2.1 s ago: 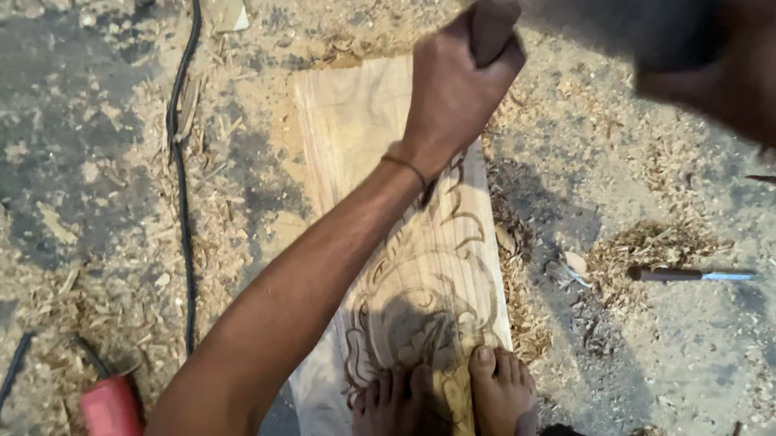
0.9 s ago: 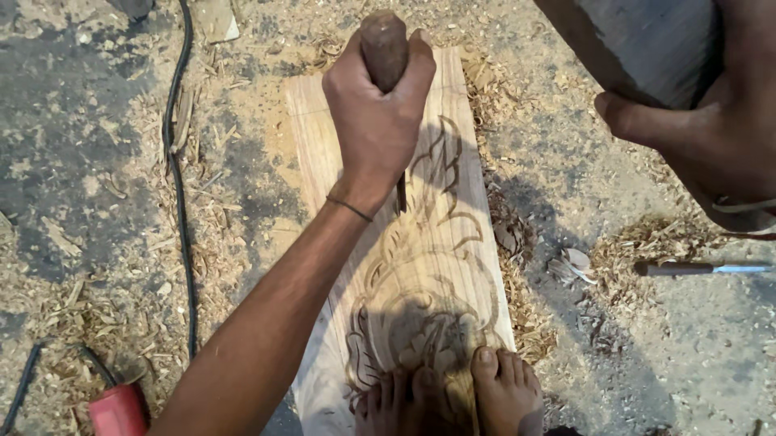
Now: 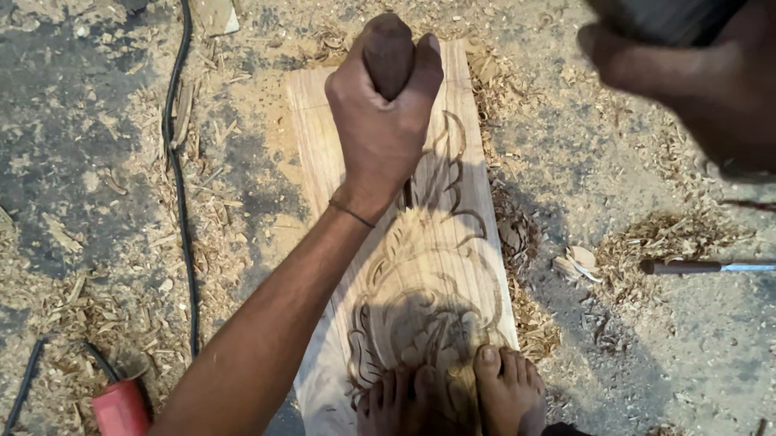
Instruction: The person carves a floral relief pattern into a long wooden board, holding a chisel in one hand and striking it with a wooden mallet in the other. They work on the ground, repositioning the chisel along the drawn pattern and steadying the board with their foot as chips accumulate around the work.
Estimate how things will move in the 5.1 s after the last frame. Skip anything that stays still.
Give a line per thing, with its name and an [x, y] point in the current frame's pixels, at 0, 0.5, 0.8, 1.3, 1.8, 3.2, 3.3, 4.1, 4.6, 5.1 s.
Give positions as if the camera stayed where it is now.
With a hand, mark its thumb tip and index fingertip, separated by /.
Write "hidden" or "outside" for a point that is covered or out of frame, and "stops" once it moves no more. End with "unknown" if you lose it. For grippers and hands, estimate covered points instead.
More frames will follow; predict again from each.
wooden-handled carving chisel: [395, 107] [401, 109] [427, 113] [389, 40] [419, 56] [445, 59] [444, 64] [445, 57] [463, 74] [445, 65]
dark wooden block mallet: [685, 24] [559, 14] [591, 6] [580, 120] [500, 212] outside outside outside [763, 11] [739, 18]
left hand: [426, 42]/[397, 83] [436, 44]/[420, 61] [464, 54]/[446, 72] outside/[415, 12] outside/[420, 14] outside outside outside [516, 16]/[500, 18] outside/[478, 11]
right hand: [487, 360]/[486, 347] [486, 354]/[486, 344] [483, 356]/[486, 345] [552, 155]/[576, 96] [487, 230]/[504, 168] [515, 342]/[504, 355] [517, 348]/[506, 363] [508, 348]/[499, 363] stops

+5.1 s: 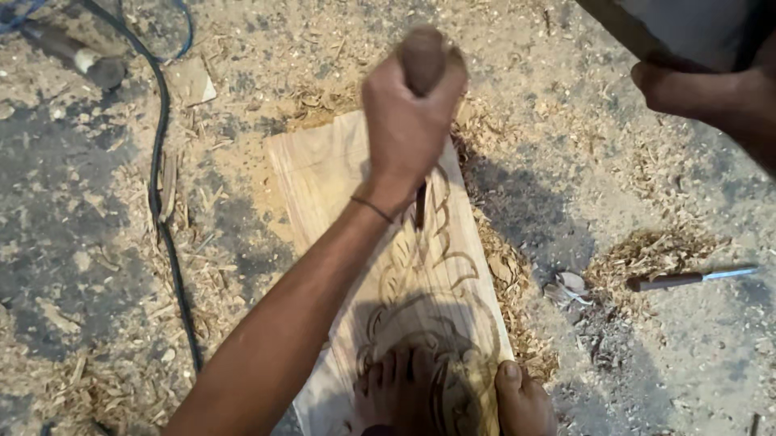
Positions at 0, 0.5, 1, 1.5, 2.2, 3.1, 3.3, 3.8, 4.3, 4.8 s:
wooden-handled carving chisel: [422, 121] [397, 113] [412, 122] [431, 122] [391, 133] [388, 123] [400, 115] [431, 121] [460, 110] [453, 103]
dark wooden block mallet: [697, 30] [653, 47] [600, 30] [588, 34] [650, 51] [640, 56] [641, 60] [712, 54] [633, 33] [612, 29]
left hand: [460, 58]/[449, 69] [423, 39]/[412, 73] [441, 56]/[429, 68] [468, 60]/[454, 64] [416, 61]/[397, 103] [419, 60]/[399, 109] [434, 55]/[405, 108] [486, 62]/[467, 87] [511, 43]/[488, 50] [497, 32]/[477, 45]

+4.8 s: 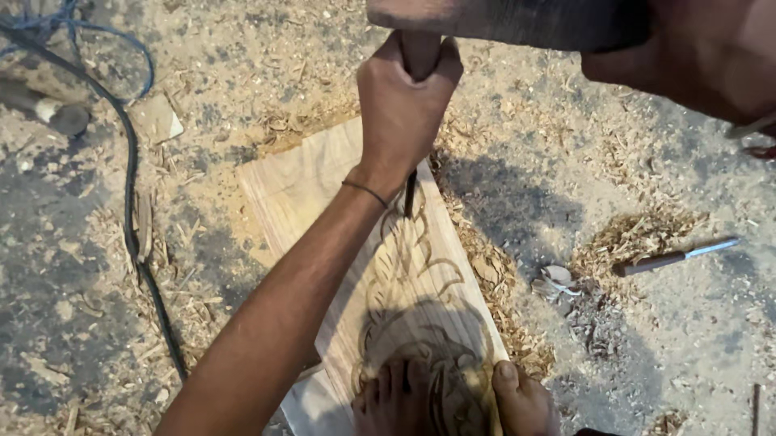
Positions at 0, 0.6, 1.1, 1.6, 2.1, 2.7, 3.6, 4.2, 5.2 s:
wooden-handled carving chisel: [416, 115] [464, 138] [480, 154] [511, 182] [528, 177] [498, 166] [464, 144] [448, 149] [491, 198]
dark wooden block mallet: [570, 22] [648, 250] [684, 280] [741, 280] [750, 177] [724, 149] [621, 118] [653, 110] [733, 222]
left hand: [449, 42]/[432, 56] [530, 103]/[496, 133] [546, 134]/[523, 147] [583, 177]/[582, 161] [591, 168]/[572, 167] [564, 142]/[548, 143] [520, 107]/[507, 113] [503, 91]/[482, 115] [564, 184]/[554, 180]
right hand: [504, 364]/[502, 372] [508, 400]/[501, 402] [505, 403]/[508, 397] [500, 395]/[507, 381] [500, 398]/[502, 376] [484, 386]/[501, 363] [479, 377]/[493, 364] [486, 380]/[497, 367] [484, 390]/[497, 373]

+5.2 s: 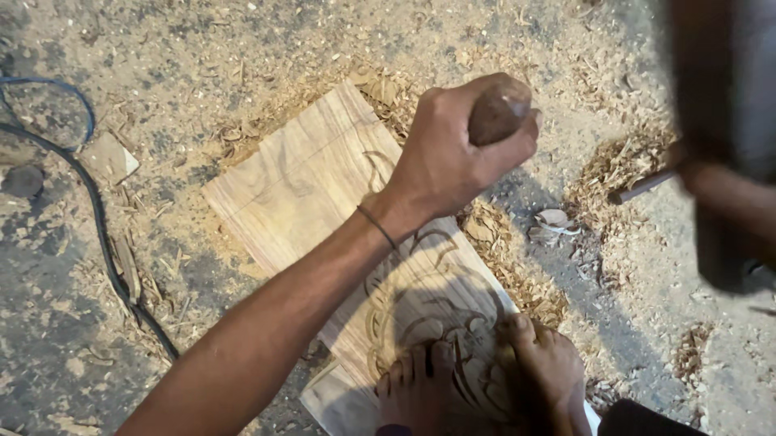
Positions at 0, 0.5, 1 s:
wooden-handled carving chisel: [461, 157] [489, 158] [481, 145]
dark wooden block mallet: [725, 121] [741, 95] [771, 86]
left hand: [531, 125]/[521, 123] [555, 134]/[557, 116] [543, 115]/[530, 121]
right hand: [508, 347]/[518, 327] [520, 329]/[526, 325] [521, 330]/[520, 319]

